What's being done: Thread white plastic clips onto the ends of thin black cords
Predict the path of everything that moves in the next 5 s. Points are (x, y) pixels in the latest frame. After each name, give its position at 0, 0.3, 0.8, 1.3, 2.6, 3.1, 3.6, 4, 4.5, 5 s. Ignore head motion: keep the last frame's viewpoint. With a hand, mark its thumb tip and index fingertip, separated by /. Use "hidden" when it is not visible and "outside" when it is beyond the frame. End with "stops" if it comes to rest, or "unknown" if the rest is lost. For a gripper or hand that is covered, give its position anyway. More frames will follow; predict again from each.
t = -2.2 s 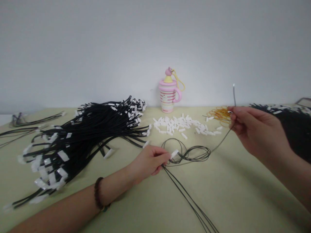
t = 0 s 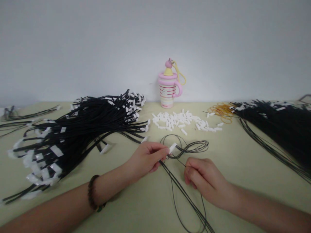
black cord bundle with white clips: (178, 150) (181, 153) (184, 158) (179, 149) (183, 160) (183, 160) (184, 160) (181, 156) (181, 156) (179, 152)
left hand: (170, 149)/(169, 158) (174, 155)/(174, 161) (178, 163)/(178, 172) (169, 150)/(167, 158) (174, 160)/(169, 171) (173, 160)/(168, 170) (175, 162)/(169, 171) (172, 156)/(172, 165) (171, 156)/(172, 163) (170, 153)/(171, 160)
right hand: (189, 170)/(190, 182) (186, 171)/(189, 178) (186, 172)/(187, 178) (187, 182)/(181, 183) (180, 185)/(179, 193) (180, 189)/(179, 193) (193, 191)/(187, 193) (250, 138)/(245, 144) (254, 130)/(242, 111) (210, 152)/(205, 150)

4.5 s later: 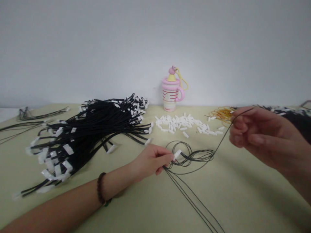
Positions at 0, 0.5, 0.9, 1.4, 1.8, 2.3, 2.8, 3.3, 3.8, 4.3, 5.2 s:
black cord bundle with white clips: (183, 156) (181, 153) (180, 151) (179, 150) (180, 150) (180, 150) (181, 151) (183, 154) (190, 162) (189, 161) (191, 178)
left hand: (174, 156)/(174, 164) (173, 153)/(173, 161) (172, 151)/(172, 159) (172, 150)/(174, 157) (172, 150)/(174, 159) (172, 149)/(174, 158) (173, 151)/(173, 160) (175, 155)/(175, 162) (182, 167)/(181, 176) (180, 165)/(180, 173) (178, 178)/(174, 188)
right hand: (249, 133)/(239, 116) (210, 153)/(205, 151) (192, 167)/(200, 179) (192, 170)/(199, 181) (190, 170)/(187, 170) (190, 171)/(191, 175) (189, 170)/(190, 175) (190, 172)/(191, 177) (189, 178)/(190, 183) (188, 177)/(191, 185) (203, 149)/(193, 144)

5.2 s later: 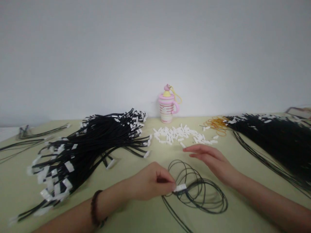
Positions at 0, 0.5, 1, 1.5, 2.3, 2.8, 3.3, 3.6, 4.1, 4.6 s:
black cord bundle with white clips: (189, 188) (185, 176) (183, 171) (177, 162) (179, 163) (179, 163) (179, 163) (180, 165) (187, 173) (184, 167)
left hand: (176, 189)/(173, 200) (176, 176)/(170, 187) (174, 170)/(172, 180) (170, 162)/(168, 173) (171, 163)/(170, 174) (171, 163)/(170, 173) (172, 163)/(171, 173) (173, 166)/(170, 177) (180, 180)/(181, 188) (175, 171)/(175, 178)
right hand: (197, 158)/(189, 155) (182, 208)/(185, 213) (196, 198)/(192, 204) (242, 135)/(236, 130) (189, 189)/(194, 199) (191, 186)/(197, 197) (192, 187)/(197, 196) (192, 188)/(196, 197) (188, 192)/(187, 197) (188, 188)/(192, 194)

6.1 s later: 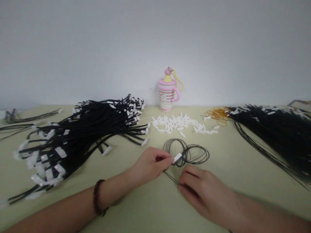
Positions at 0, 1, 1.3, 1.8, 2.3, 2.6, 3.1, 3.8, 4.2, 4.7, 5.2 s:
black cord bundle with white clips: (183, 156) (179, 151) (177, 151) (180, 151) (181, 152) (181, 153) (181, 153) (183, 155) (184, 158) (182, 155) (189, 178)
left hand: (174, 159)/(174, 166) (169, 152)/(167, 162) (169, 151)/(168, 161) (171, 151)/(172, 160) (173, 152)/(170, 164) (173, 154)/(170, 165) (174, 155)/(170, 166) (175, 158)/(173, 168) (176, 163)/(176, 174) (173, 157)/(173, 164) (166, 162)/(162, 173)

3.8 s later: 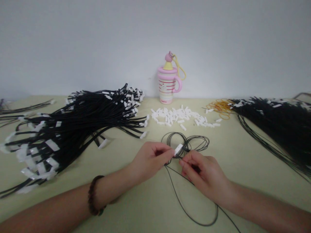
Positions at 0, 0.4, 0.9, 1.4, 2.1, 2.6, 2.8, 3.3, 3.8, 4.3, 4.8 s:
black cord bundle with white clips: (184, 148) (185, 152) (183, 149) (194, 177) (192, 176) (182, 157) (181, 154) (180, 150) (182, 151) (182, 150) (184, 154)
left hand: (175, 152)/(173, 162) (176, 157)/(176, 168) (174, 150)/(173, 158) (167, 158)/(162, 170) (178, 170)/(174, 183) (170, 153)/(164, 163) (170, 151)/(165, 161) (168, 148)/(164, 160) (172, 151)/(167, 164) (172, 151)/(166, 164) (175, 157)/(175, 167)
right hand: (183, 164)/(185, 169) (186, 170)/(185, 173) (184, 168)/(184, 173) (195, 174)/(192, 171) (196, 154)/(186, 132) (196, 217)/(193, 214) (218, 165)/(209, 165) (241, 119)/(232, 121) (186, 178)/(196, 191) (188, 178)/(197, 189) (186, 177)/(193, 188)

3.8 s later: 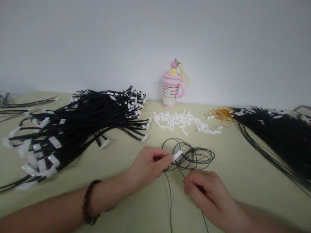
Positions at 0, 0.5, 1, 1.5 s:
black cord bundle with white clips: (184, 157) (184, 156) (186, 159) (187, 165)
left hand: (174, 156)/(168, 169) (174, 156)/(167, 169) (177, 162)/(176, 172) (181, 175)/(179, 187)
right hand: (187, 184)/(197, 198) (189, 184)/(198, 197) (187, 183)/(194, 195) (187, 187)/(186, 194)

